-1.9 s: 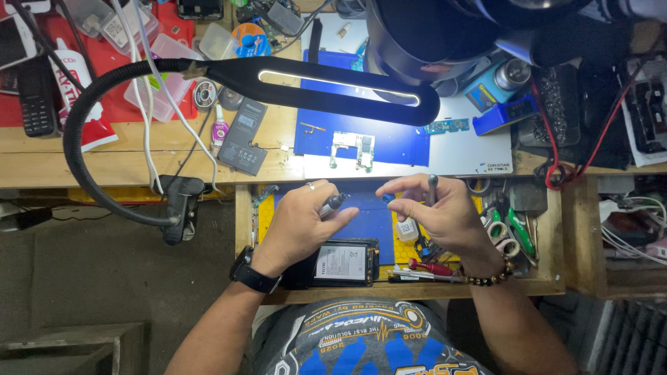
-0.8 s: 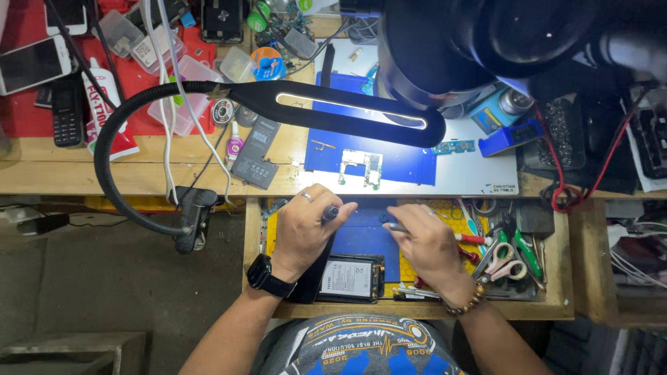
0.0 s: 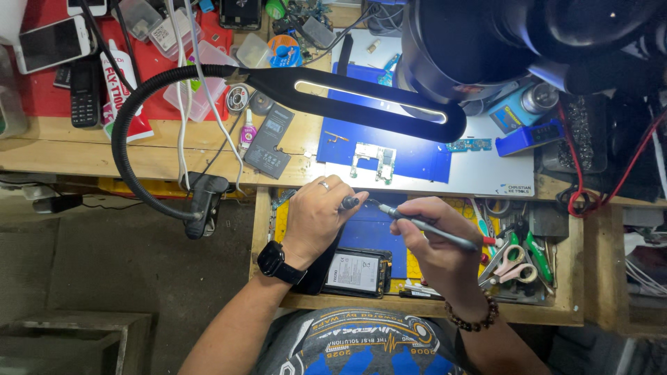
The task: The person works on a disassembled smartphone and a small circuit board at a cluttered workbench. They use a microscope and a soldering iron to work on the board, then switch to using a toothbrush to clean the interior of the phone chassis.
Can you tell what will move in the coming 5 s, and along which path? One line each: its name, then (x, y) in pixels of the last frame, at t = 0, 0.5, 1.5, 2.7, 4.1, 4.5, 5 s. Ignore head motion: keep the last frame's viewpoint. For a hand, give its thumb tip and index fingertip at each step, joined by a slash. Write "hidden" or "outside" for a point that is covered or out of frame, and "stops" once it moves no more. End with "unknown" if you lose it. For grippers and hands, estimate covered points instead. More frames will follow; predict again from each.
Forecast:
silver precision knife: (425, 226) (414, 229) (453, 221) (442, 242) (368, 220) (409, 214) (441, 190)
small black syringe tube: (347, 203) (347, 203) (363, 229) (366, 226) (314, 328) (309, 327) (325, 335)
left hand: (365, 196)/(349, 202) (365, 198)/(348, 202) (391, 234)/(374, 236) (394, 236)/(385, 227) (341, 339)/(311, 328) (340, 332)/(316, 323) (353, 335)/(330, 328)
right hand: (402, 224)/(401, 211) (391, 227)/(393, 214) (438, 221)/(433, 212) (419, 240)/(422, 227) (359, 216)/(351, 218) (404, 211)/(397, 208) (432, 192)/(427, 179)

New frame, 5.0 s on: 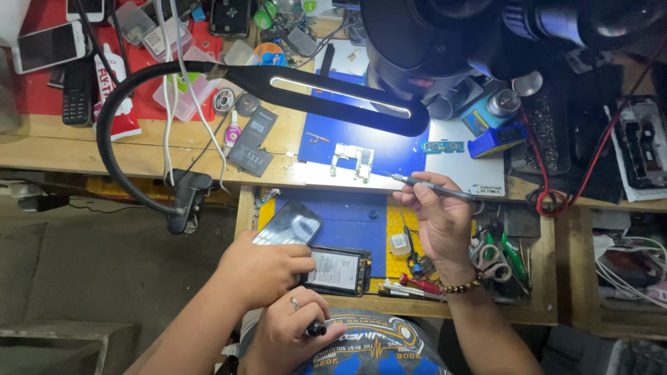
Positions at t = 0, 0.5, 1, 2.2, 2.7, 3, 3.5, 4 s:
silver precision knife: (429, 186) (429, 181) (435, 174) (441, 175) (434, 172) (436, 168) stops
small black syringe tube: (316, 329) (321, 293) (353, 159) (370, 142) hidden hidden hidden hidden
small phone motherboard: (352, 159) (352, 159) (369, 160) (379, 154) (387, 152) (390, 152) (387, 150) hidden
left hand: (343, 329)/(321, 323) (345, 283)/(327, 287) (363, 179)/(359, 148) (375, 145)/(383, 124) (377, 140)/(382, 128) (378, 142)/(375, 130) (378, 132)/(374, 124) (373, 129)/(369, 123)
right hand: (421, 189)/(415, 176) (414, 176)/(419, 168) (419, 165)/(424, 155) (422, 165)/(431, 157) (417, 154)/(426, 150) (420, 151)/(432, 147) stops

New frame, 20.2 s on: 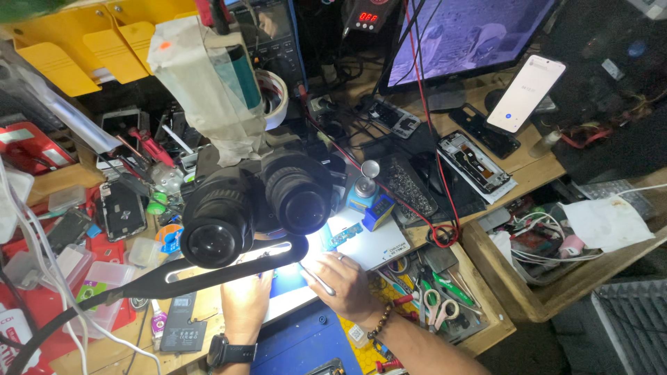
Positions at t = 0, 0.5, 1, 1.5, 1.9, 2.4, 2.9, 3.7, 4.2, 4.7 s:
silver precision knife: (317, 278) (318, 278) (315, 277) (328, 269) (325, 270) (327, 267) (330, 264) (322, 263) stops
right hand: (307, 277)/(306, 265) (310, 276)/(307, 264) (306, 273)/(304, 263) (310, 267)/(311, 258) (308, 269)/(309, 259) (311, 270)/(309, 259) (311, 259)/(318, 255) (306, 260)/(314, 255) stops

